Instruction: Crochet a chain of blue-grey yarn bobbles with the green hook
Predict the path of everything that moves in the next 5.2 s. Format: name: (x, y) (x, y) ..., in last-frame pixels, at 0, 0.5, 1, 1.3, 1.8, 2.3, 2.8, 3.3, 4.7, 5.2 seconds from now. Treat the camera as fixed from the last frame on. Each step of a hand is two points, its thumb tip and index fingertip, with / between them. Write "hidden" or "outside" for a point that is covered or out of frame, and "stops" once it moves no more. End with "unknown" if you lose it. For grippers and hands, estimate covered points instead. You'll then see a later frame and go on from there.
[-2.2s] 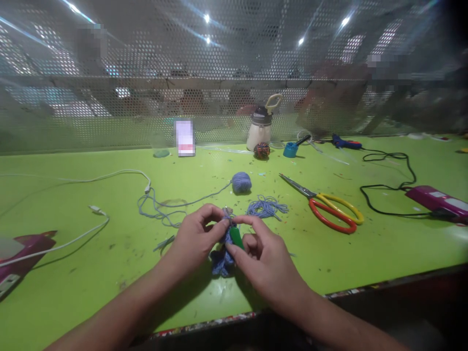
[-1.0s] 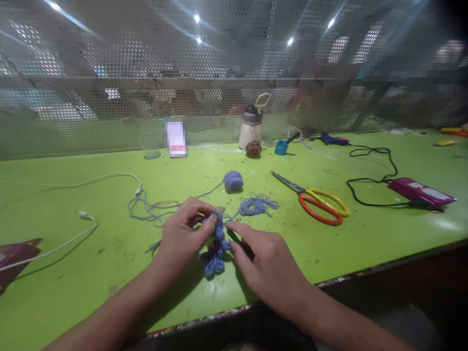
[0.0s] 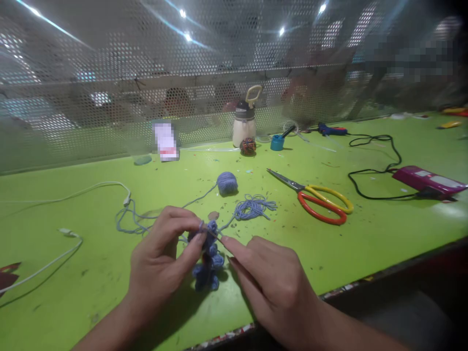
blue crocheted bobble chain: (209, 256) (209, 258) (213, 258) (212, 256) (212, 259) (214, 259) (215, 259) (214, 277) (213, 258) (208, 255)
green crochet hook: (241, 263) (248, 262) (244, 261) (244, 262) (250, 259) (247, 263) (253, 262) (256, 260) hidden (278, 215)
left hand: (202, 233)/(209, 233) (204, 234)/(210, 234) (204, 232)/(206, 232) (206, 231)/(207, 233) (209, 231)/(209, 231) (210, 233)/(208, 234) (214, 236)/(214, 238) (212, 244)/(213, 247) (205, 223)/(200, 228) (202, 220)/(199, 226)
right hand: (241, 263)/(221, 242) (245, 265)/(227, 249) (242, 266)/(225, 252) (243, 265)/(224, 250) (247, 263)/(228, 248) (246, 268)/(225, 253) (253, 266)/(233, 252) (252, 266)/(234, 255) unknown

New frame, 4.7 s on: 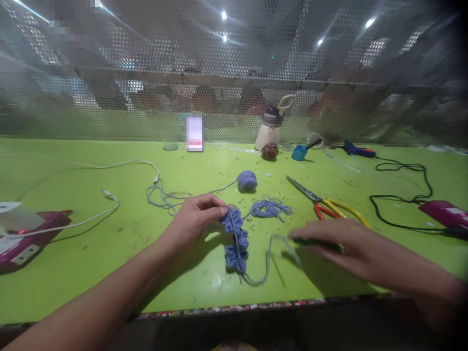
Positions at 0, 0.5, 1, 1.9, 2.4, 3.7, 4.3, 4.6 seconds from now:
blue crocheted bobble chain: (235, 239) (231, 235) (233, 237) (227, 244) (227, 242) (226, 230) (231, 234) (232, 238)
green crochet hook: hidden (293, 219) (286, 236) stops
left hand: (232, 208)/(226, 211) (230, 205)/(225, 210) (238, 212)/(236, 211) (238, 218)/(236, 219) (238, 211)/(234, 215) (237, 209)/(240, 206) (243, 227)/(246, 204) (239, 234)/(242, 215)

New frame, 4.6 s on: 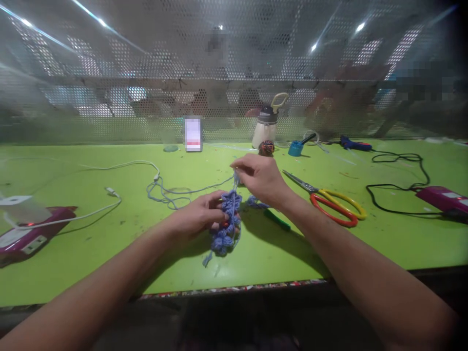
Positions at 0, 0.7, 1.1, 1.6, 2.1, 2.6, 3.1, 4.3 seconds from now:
blue crocheted bobble chain: (227, 224) (227, 223) (226, 223) (227, 222) (224, 217) (212, 213) (212, 216) (208, 209)
left hand: (234, 220)/(237, 203) (228, 190)/(236, 198) (230, 191)/(236, 199) (233, 211)/(239, 200) (226, 207)/(237, 195) (220, 182)/(233, 194) (224, 195)/(228, 194) (206, 172)/(218, 186)
right hand: (238, 169)/(229, 170) (236, 171)/(227, 169) (234, 173)/(226, 171) (235, 173)/(228, 171) (237, 170)/(231, 168) (235, 167)/(234, 164) (233, 174)/(232, 172) (215, 192)/(218, 198)

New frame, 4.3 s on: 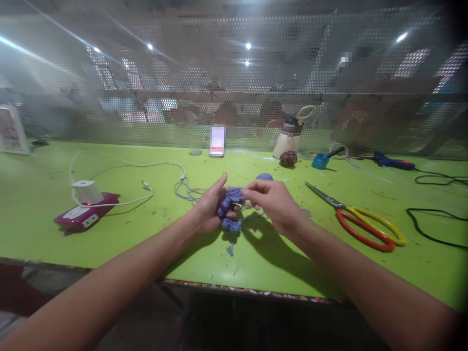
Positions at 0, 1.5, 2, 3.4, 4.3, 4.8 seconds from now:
blue crocheted bobble chain: (231, 210) (235, 212) (244, 211) (246, 228) stops
left hand: (231, 175)/(241, 189) (234, 205)/(247, 195) (251, 202)/(256, 195) (258, 230)/(264, 205) (255, 214)/(264, 203) (255, 203)/(261, 210)
right hand: (240, 194)/(242, 200) (260, 173)/(259, 176) (261, 170)/(265, 173) (255, 179)/(259, 181) (258, 176)/(260, 180) (260, 175)/(262, 178)

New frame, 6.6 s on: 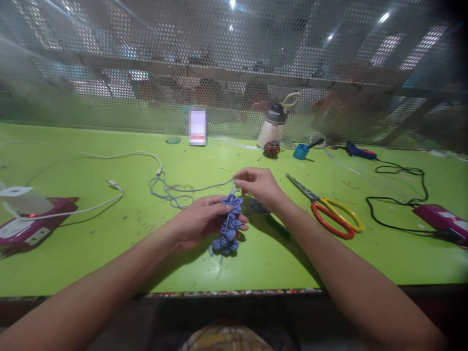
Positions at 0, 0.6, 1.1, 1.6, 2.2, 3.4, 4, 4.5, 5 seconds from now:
blue crocheted bobble chain: (229, 224) (222, 215) (223, 211) (225, 214) (222, 213) (222, 213) (226, 212) stops
left hand: (234, 209)/(238, 206) (226, 200)/(223, 198) (223, 197)/(225, 198) (224, 195)/(226, 200) (224, 195)/(224, 198) (219, 193)/(220, 194) (224, 209)/(226, 189) (227, 207)/(230, 189) (228, 204)/(232, 192)
right hand: (233, 182)/(234, 181) (231, 203)/(233, 213) (232, 216)/(232, 222) (233, 204)/(243, 209) (226, 214)/(232, 223) (229, 238)/(244, 254) (235, 242)/(245, 257) (237, 213)/(240, 228) (249, 199)/(245, 204)

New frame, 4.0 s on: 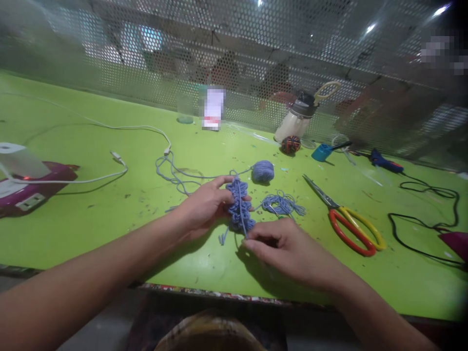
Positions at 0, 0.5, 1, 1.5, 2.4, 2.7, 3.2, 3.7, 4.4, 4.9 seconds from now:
blue crocheted bobble chain: (240, 207) (242, 206) (243, 206) (245, 205) (243, 205) (240, 207) (243, 209) (243, 219) (248, 228) (244, 224)
left hand: (238, 203)/(241, 181) (242, 201)/(246, 182) (244, 199)/(249, 186) (244, 201)/(248, 185) (247, 193)/(247, 184) (246, 202)/(242, 181) (251, 207)/(251, 184) (250, 214)/(255, 191) (259, 221)/(264, 206) (260, 213)/(256, 202)
right hand: (247, 242)/(257, 261) (257, 212)/(257, 228) (273, 198)/(266, 202) (261, 207)/(252, 214) (239, 256)/(262, 273) (240, 282)/(256, 297) (265, 186)/(265, 194) (260, 161)/(260, 174) (251, 159)/(269, 173) (252, 148)/(262, 162)

